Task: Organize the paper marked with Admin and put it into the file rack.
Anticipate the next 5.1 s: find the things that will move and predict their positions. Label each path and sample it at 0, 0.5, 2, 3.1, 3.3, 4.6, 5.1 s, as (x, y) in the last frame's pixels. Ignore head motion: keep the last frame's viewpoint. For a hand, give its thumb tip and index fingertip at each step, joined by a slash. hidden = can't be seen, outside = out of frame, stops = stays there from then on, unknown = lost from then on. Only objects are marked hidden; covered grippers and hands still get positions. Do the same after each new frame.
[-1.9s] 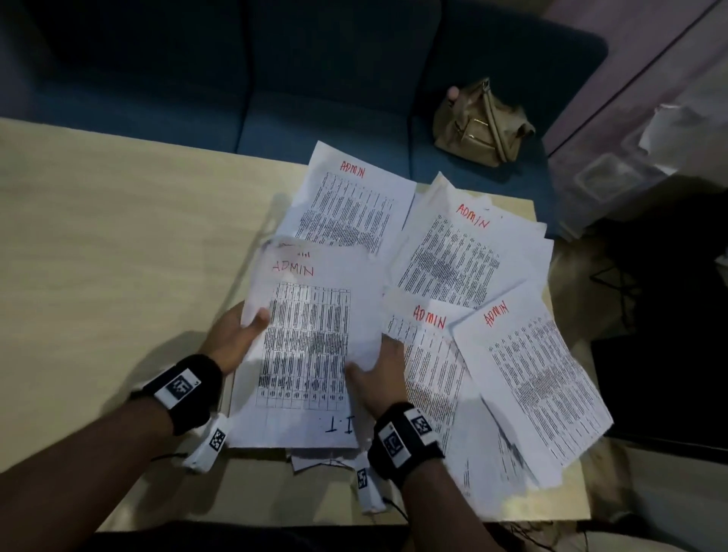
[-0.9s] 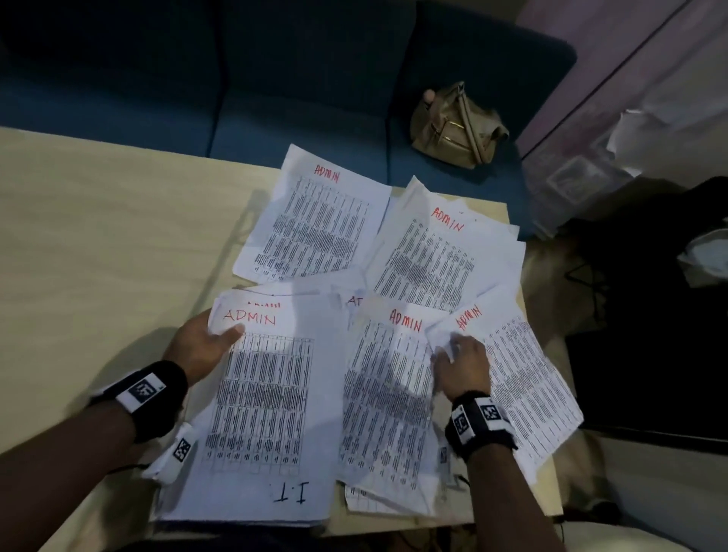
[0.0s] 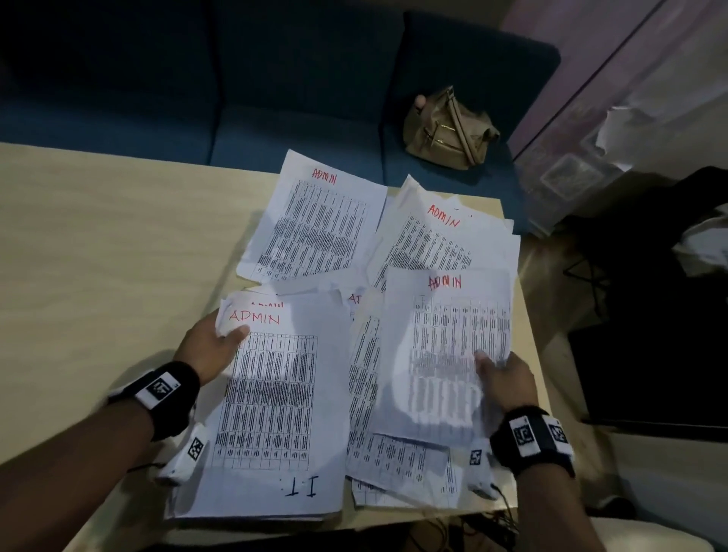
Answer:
thick stack of Admin papers: (268, 402) (273, 402) (272, 403) (270, 418) (273, 421) (231, 431) (256, 415)
sheet with red ADMIN heading: (444, 355) (400, 384) (260, 382) hidden hidden hidden hidden
sheet marked ADMIN and I.T: hidden hidden (391, 343) (376, 360) (375, 369) (281, 371) (258, 407)
left hand: (246, 324)/(241, 311) (247, 324)/(243, 312) (236, 330)/(218, 295) (243, 355)/(239, 327) (241, 358)/(240, 324) (202, 322)/(205, 317) (220, 348)/(220, 306)
right hand: (479, 352)/(489, 363) (433, 366)/(447, 369) (323, 326)/(359, 285) (397, 334)/(438, 326) (404, 335)/(416, 325) (352, 313)/(355, 308) (307, 338)/(329, 307)

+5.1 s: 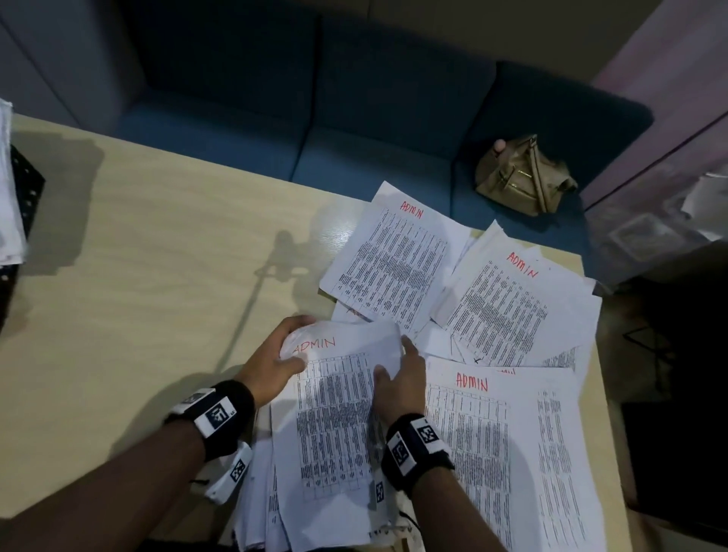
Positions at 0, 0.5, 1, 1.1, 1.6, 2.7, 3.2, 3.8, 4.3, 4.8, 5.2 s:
thick stack of Admin papers: (328, 432) (334, 426) (333, 426) (334, 426) (336, 426) (330, 426) (327, 433) (267, 392) (291, 378) (310, 377) (285, 375)
sheets with red ADMIN heading: (472, 450) (465, 450) (479, 451) (501, 448) (521, 474) (336, 412) hidden hidden hidden hidden hidden
sheet with red ADMIN heading: (394, 257) (394, 257) (394, 257) (394, 257) (394, 257) (394, 257) (394, 253) (398, 266) (494, 310) (475, 317) (425, 349)
left hand: (303, 360)/(315, 322) (297, 357)/(295, 311) (299, 355)/(296, 313) (299, 354)/(296, 314) (299, 351)/(296, 313) (310, 346)/(305, 315) (325, 366)/(320, 333) (233, 334)/(242, 319) (258, 323)/(263, 311) (274, 328)/(274, 317) (249, 324)/(249, 314)
right hand: (381, 365)/(404, 337) (487, 390)/(515, 387) (523, 428)/(530, 436) (548, 430)/(554, 440) (560, 418)/(565, 432) (389, 361)/(410, 344) (389, 313)/(390, 323) (411, 320)/(413, 320) (549, 341)/(548, 353) (522, 362)/(528, 352) (430, 418)/(455, 383)

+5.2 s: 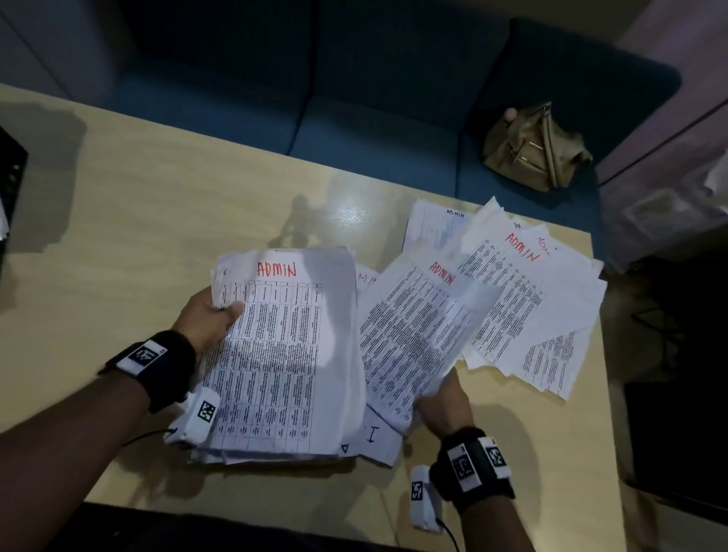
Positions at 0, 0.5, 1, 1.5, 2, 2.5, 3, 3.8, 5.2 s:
thick stack of Admin papers: (279, 355) (239, 358) (220, 365) (273, 377) (305, 409) (314, 414) (302, 373) (299, 372) (308, 374)
sheet with red ADMIN heading: (421, 330) (393, 335) (433, 235) (294, 351) (312, 403) hidden hidden hidden hidden
sheet with large red ADMIN heading: (512, 285) (512, 285) (512, 285) (512, 285) (512, 285) (491, 276) (445, 314) (464, 306) (252, 338)
sheet marked ADMIN and I.T: hidden hidden hidden hidden hidden hidden (529, 278) (529, 278) (465, 292)
left hand: (241, 304)/(241, 294) (197, 307)/(205, 293) (171, 316)/(175, 296) (235, 310)/(237, 301) (280, 343)/(276, 295) (293, 350)/(288, 322) (274, 308)/(276, 289) (275, 308)/(275, 288) (281, 306)/(269, 279)
right hand: (424, 399)/(451, 364) (407, 365)/(454, 357) (436, 292)/(448, 296) (331, 381)/(347, 341) (354, 310)/(373, 292) (469, 307)/(485, 296) (458, 345)/(497, 339) (492, 330)/(520, 352) (435, 299)/(456, 309)

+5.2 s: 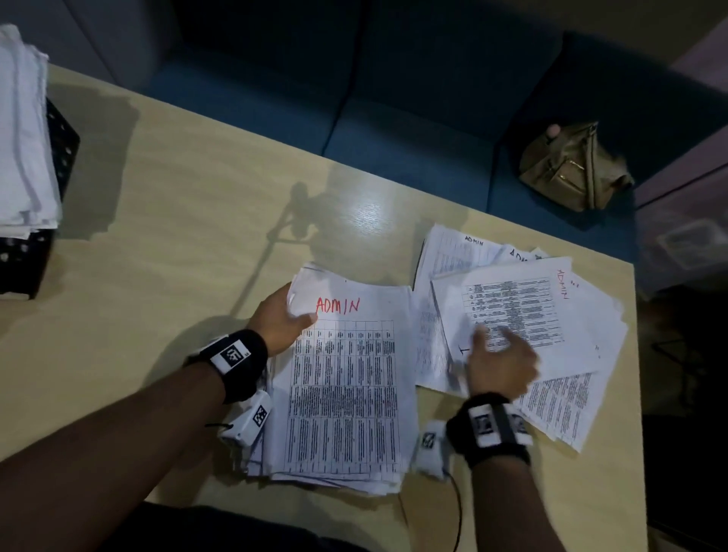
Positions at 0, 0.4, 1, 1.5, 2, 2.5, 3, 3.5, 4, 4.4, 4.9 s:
thick stack of Admin papers: (339, 385) (339, 386) (336, 384) (341, 382) (315, 380) (336, 381) (338, 381) (341, 376) (342, 386) (332, 396) (335, 400)
sheet marked ADMIN and I.T: (510, 319) (508, 313) (535, 357) (579, 341) (388, 370) (339, 381) (342, 380) (345, 375) hidden hidden hidden
sheets with red and black ADMIN headings: hidden hidden hidden (534, 339) (534, 339) (534, 339) (520, 344) (543, 304) (347, 391) hidden hidden
paper bundle with black ADMIN heading: (438, 302) (438, 302) (438, 302) (438, 302) (438, 302) (438, 302) (438, 302) (438, 302) (438, 302) (471, 317) (491, 313)
left hand: (317, 314)/(307, 285) (318, 314)/(310, 289) (317, 314)/(310, 291) (317, 311)/(311, 292) (319, 271)/(312, 270) (315, 303)/(316, 267) (319, 306)/(313, 287) (323, 290)/(309, 250) (309, 270)/(311, 248) (307, 293)/(300, 281) (310, 305)/(302, 273)
right hand: (476, 322)/(494, 333) (537, 353)/(539, 368) (540, 404)/(566, 404) (630, 346)/(624, 354) (430, 376)/(455, 347) (407, 343)/(413, 348) (530, 375)/(569, 368) (547, 334)/(564, 324) (393, 373)/(425, 352) (460, 327)/(470, 329) (533, 328)/(528, 336)

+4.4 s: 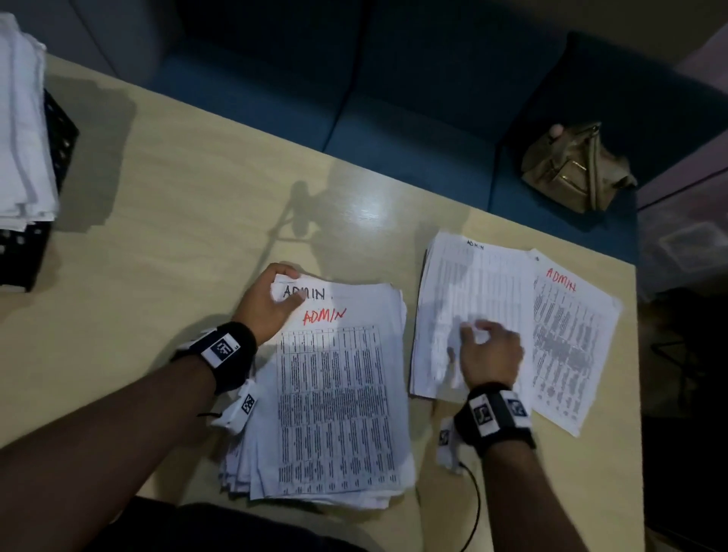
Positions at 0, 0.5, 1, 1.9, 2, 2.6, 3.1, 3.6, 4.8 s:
thick stack of Admin papers: (330, 395) (333, 398) (335, 392) (310, 438) (317, 432) (340, 402) (339, 425) (345, 427) (346, 425)
paper bundle with black ADMIN heading: (472, 316) (492, 313) (539, 337) (413, 335) (361, 382) (329, 408) hidden hidden hidden
left hand: (306, 290)/(299, 278) (309, 303)/(301, 270) (310, 299)/(307, 273) (306, 285)/(314, 273) (302, 280)/(312, 269) (339, 289)/(336, 281) (333, 313)/(326, 308) (336, 310)/(327, 287) (346, 305)/(338, 307)
right hand: (460, 326)/(469, 329) (533, 329)/(528, 337) (565, 364)/(584, 356) (481, 345)/(512, 313) (433, 363)/(459, 328) (385, 304)/(396, 281) (410, 323)/(419, 309) (440, 339)/(435, 325) (434, 328)/(433, 330)

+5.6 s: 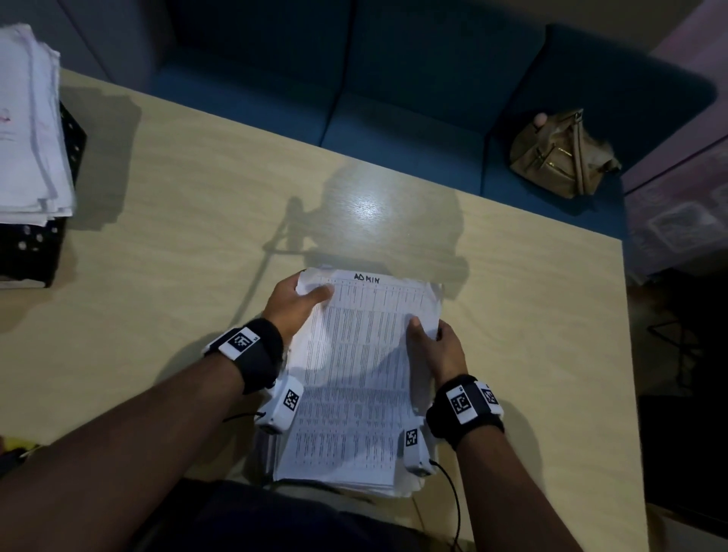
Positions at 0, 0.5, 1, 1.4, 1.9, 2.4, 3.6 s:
thick stack of Admin papers: (355, 381) (345, 299) (329, 256) (337, 239) (197, 176) outside outside
left hand: (334, 284)/(332, 273) (306, 261)/(307, 252) (277, 263)/(254, 212) (276, 243)/(272, 218) (125, 219)/(124, 195) outside outside
right hand: (412, 316)/(420, 319) (400, 270)/(408, 258) (365, 271)/(379, 249) (358, 245)/(373, 239) (249, 164)/(270, 150) outside outside

